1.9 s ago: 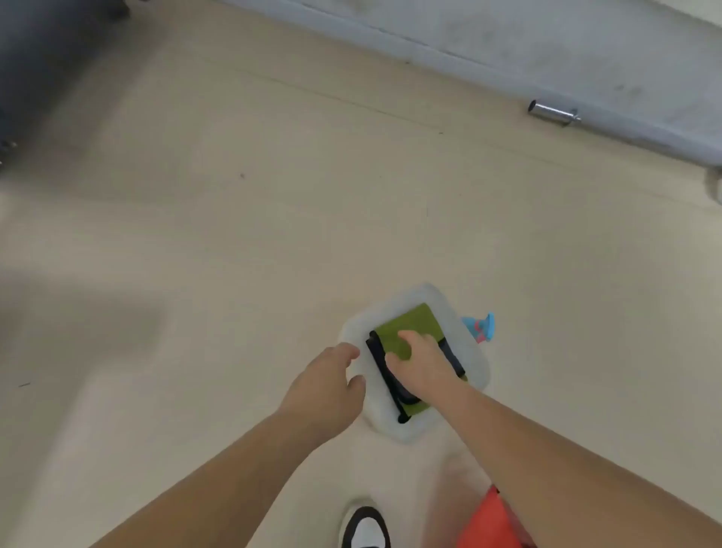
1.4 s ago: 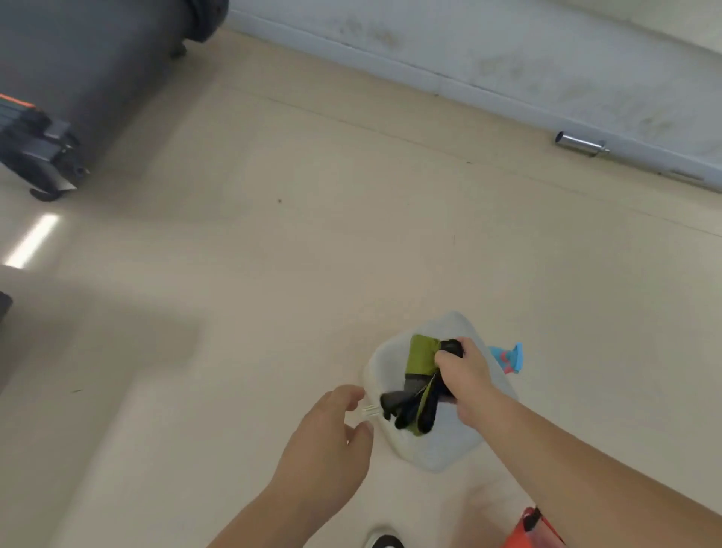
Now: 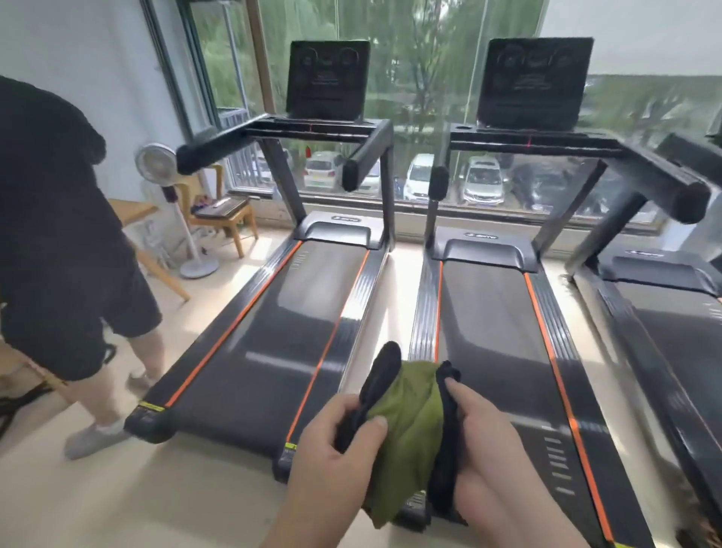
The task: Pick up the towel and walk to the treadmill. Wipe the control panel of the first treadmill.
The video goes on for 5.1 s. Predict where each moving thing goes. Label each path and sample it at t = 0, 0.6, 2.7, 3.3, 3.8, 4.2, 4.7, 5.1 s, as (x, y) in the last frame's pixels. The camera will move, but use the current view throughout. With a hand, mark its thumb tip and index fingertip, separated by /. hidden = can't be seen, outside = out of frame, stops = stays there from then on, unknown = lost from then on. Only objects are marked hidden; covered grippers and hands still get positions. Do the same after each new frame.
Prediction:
green and black towel: (408, 435) (340, 291) (266, 78) (291, 73) (288, 60) (285, 30) (303, 42) (307, 64)
left hand: (381, 426)/(385, 427) (340, 290)/(331, 285) (269, 72)/(275, 78) (286, 65)/(290, 71) (286, 53)/(287, 56) (287, 32)/(287, 33) (304, 49)/(305, 43) (304, 70)/(309, 65)
right hand: (442, 376)/(410, 388) (339, 266)/(332, 274) (270, 68)/(273, 73) (303, 64)/(301, 66) (313, 56)/(310, 53) (326, 42)/(327, 38) stops

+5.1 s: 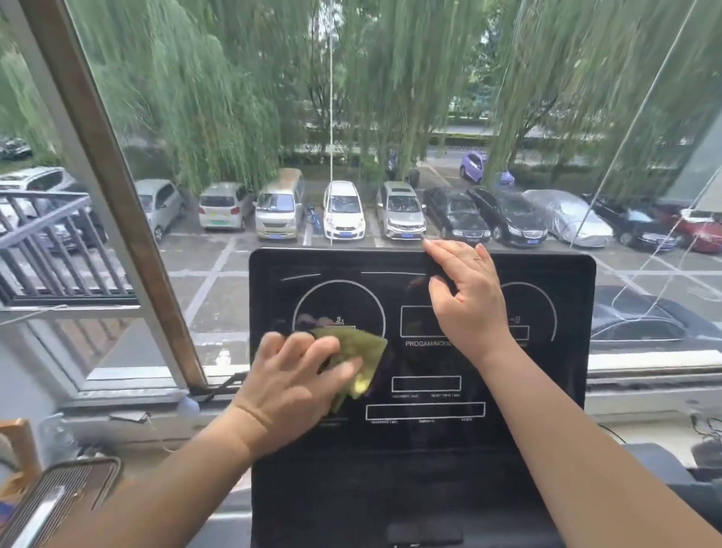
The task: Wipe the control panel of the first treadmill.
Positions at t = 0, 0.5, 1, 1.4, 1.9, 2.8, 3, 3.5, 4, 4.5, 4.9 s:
green and black towel: (347, 357) (387, 359) (403, 390) (357, 368) (331, 325) (407, 272) (443, 328) (442, 315) (457, 329) (499, 344) (489, 286)
left hand: (331, 376)/(355, 357) (367, 384)/(392, 355) (378, 410)/(408, 389) (353, 396)/(366, 364) (338, 358)/(338, 328) (397, 293)/(402, 263) (438, 359)/(448, 326) (448, 351)/(448, 316) (461, 367)/(464, 326) (484, 376)/(498, 339) (492, 323)/(491, 289)
right hand: (440, 279)/(425, 243) (438, 277)/(424, 245) (439, 273)/(424, 246) (436, 274)/(424, 246) (435, 276)/(426, 247) (530, 275)/(505, 245) (521, 287)/(499, 248) (519, 271)/(499, 246) (537, 265)/(507, 248) (570, 278)/(541, 250) (577, 271)/(560, 251)

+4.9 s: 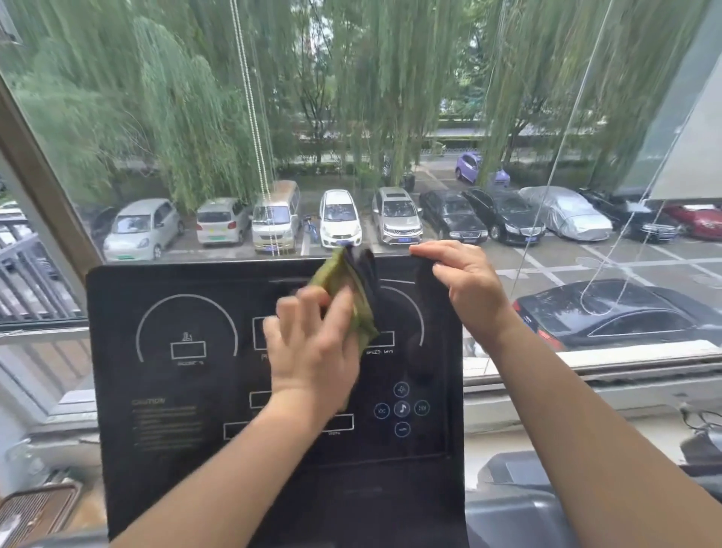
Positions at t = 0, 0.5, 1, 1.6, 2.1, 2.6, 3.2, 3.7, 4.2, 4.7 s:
green and black towel: (347, 292) (394, 313) (416, 326) (432, 378) (453, 409) (440, 407) (437, 439) (431, 446) (353, 495) (315, 498)
left hand: (351, 330)/(349, 295) (391, 352)/(398, 314) (413, 363)/(423, 329) (407, 388)/(434, 367) (432, 421)/(460, 399) (416, 424)/(440, 395) (407, 462)/(437, 429) (428, 473)/(445, 450) (335, 534)/(355, 499) (299, 537)/(314, 497)
right hand: (436, 271)/(408, 251) (440, 266)/(413, 251) (480, 231)/(423, 249) (455, 241)/(419, 246) (471, 244)/(430, 247) (467, 253)/(433, 249) (454, 286)/(457, 254) (469, 418)/(446, 406) (441, 446)/(455, 418) (443, 443)/(458, 420)

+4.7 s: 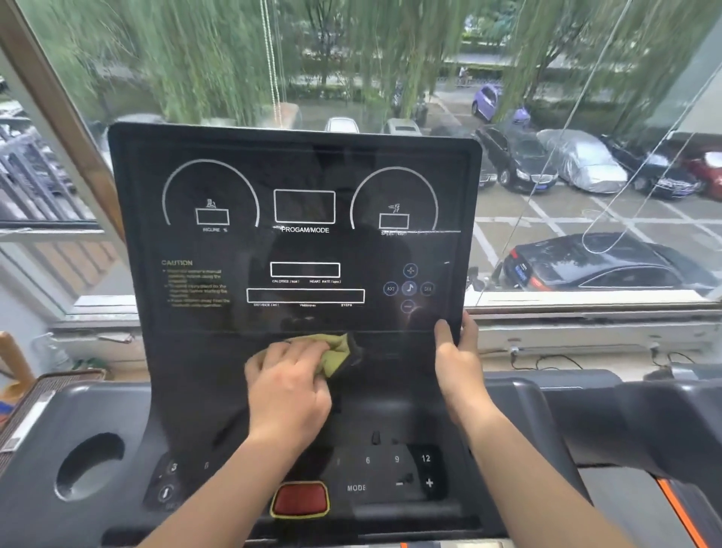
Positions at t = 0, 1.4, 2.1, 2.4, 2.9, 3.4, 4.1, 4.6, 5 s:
green and black towel: (327, 355) (305, 353) (216, 290) (289, 291) (286, 321) (260, 302) (419, 326) (425, 287) (244, 307)
left hand: (313, 381)/(326, 355) (285, 387)/(297, 356) (215, 298)/(205, 272) (298, 327)/(284, 292) (262, 347)/(277, 320) (263, 331)/(255, 301) (339, 303)/(355, 288) (267, 324)/(282, 307) (178, 336)/(192, 316)
right hand: (443, 319)/(457, 304) (325, 366)/(326, 364) (353, 353)/(335, 345) (388, 348)/(372, 337) (354, 333)/(337, 324) (301, 337)/(290, 328) (432, 303)/(462, 279) (420, 284)/(452, 288) (266, 322)/(240, 293)

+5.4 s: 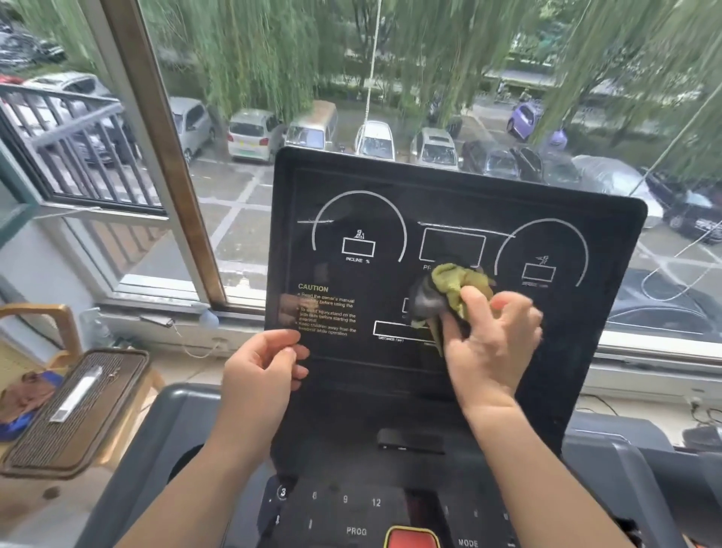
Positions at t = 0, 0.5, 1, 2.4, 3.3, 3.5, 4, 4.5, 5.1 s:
green and black towel: (447, 296) (344, 216) (275, 344) (294, 486) (339, 508) (378, 507) (523, 519) (555, 534) (552, 493)
left hand: (285, 353)/(298, 337) (261, 354)/(268, 341) (240, 423)/(246, 410) outside/(324, 502) (362, 547)/(365, 519) (380, 536)/(386, 508) outside/(546, 533) outside (559, 539)/(574, 498)
right hand: (445, 311)/(466, 296) (361, 233)/(366, 204) (305, 354)/(294, 335) (398, 508)/(383, 490) outside/(492, 532) (535, 546)/(528, 501) outside/(578, 497) outside/(577, 518) outside/(584, 507)

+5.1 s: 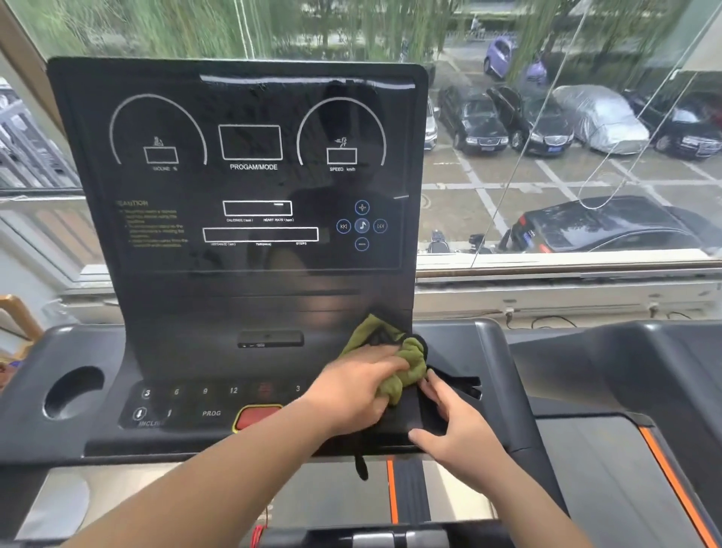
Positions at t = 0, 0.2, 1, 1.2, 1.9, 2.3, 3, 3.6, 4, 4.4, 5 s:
green and black towel: (386, 357) (385, 367) (369, 373) (379, 402) (301, 319) (218, 328) (211, 329) (175, 231) (271, 207) (373, 198) (379, 137)
left hand: (386, 392)/(407, 359) (405, 408)/(415, 370) (388, 414)/(399, 379) (390, 448)/(409, 419) (281, 332)/(306, 313) (202, 324)/(218, 326) (186, 345)/(211, 322) (199, 273)/(185, 237) (279, 223)/(283, 190) (242, 184)/(250, 165) (228, 76)/(223, 57)
right hand: (412, 434)/(424, 369) (415, 439)/(422, 371) (407, 445)/(428, 370) (420, 452)/(426, 372) (304, 385)/(344, 325) (299, 369)/(313, 333) (296, 336)/(286, 321) (278, 294)/(258, 278) (272, 291)/(273, 209) (391, 186)/(414, 161) (404, 104)/(414, 58)

